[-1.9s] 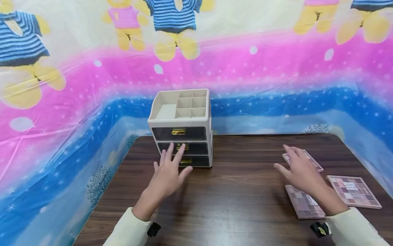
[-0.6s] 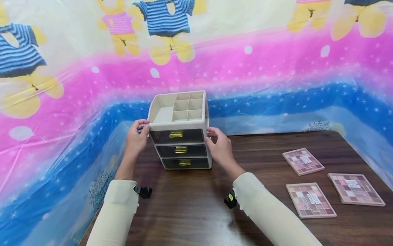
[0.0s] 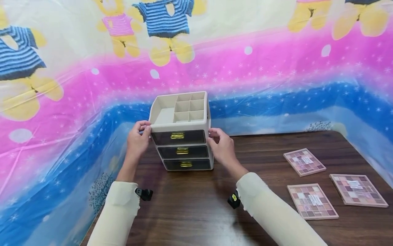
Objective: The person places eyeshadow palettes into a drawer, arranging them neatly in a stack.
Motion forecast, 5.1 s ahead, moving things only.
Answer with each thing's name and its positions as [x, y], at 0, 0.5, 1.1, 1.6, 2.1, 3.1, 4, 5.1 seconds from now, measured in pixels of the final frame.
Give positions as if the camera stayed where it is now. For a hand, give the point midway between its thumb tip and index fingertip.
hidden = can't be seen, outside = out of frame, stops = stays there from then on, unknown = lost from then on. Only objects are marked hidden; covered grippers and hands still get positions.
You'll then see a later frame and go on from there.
cream three-drawer cosmetics organizer: [181, 131] [194, 130] [225, 128] [241, 127] stops
clear gray drawer with gold handle: [179, 137] [192, 136] [225, 134] [240, 134] [240, 134] [241, 134] [244, 147] [245, 150]
left hand: [149, 124] [162, 124] [194, 121] [208, 121] stops
right hand: [204, 133] [217, 132] [250, 130] [266, 130] [262, 128] [231, 132] [233, 157] [293, 174]

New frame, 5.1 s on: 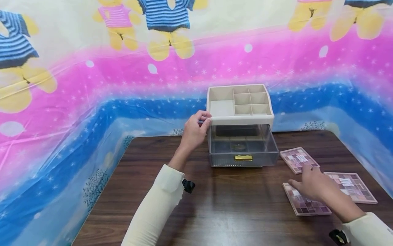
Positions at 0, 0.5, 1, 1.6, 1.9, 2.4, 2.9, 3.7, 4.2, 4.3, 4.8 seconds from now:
pink eyeshadow palette with white lettering: [306, 198] [306, 197] [306, 198] [302, 153] [289, 133] [254, 143] [249, 147] stops
right hand: [288, 172] [284, 189] [284, 188] [285, 147] [276, 134] [244, 144] [251, 136] [285, 136] [287, 153] [288, 155] [287, 157]

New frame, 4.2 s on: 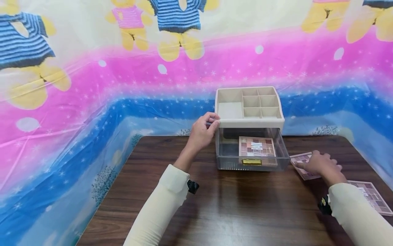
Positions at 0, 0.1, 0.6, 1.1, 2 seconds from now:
pink eyeshadow palette with white lettering: [309, 165] [309, 165] [309, 165] [308, 161] [298, 127]
right hand: [297, 157] [298, 160] [296, 162] [297, 156] [286, 126]

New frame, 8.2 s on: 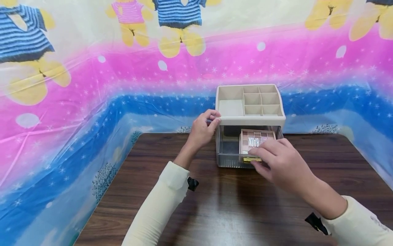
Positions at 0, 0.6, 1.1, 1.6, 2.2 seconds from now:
clear gray drawer with gold handle: [252, 149] [252, 148] [252, 143] [250, 136] [249, 132]
right hand: [244, 154] [242, 158] [242, 151] [239, 134] [240, 129]

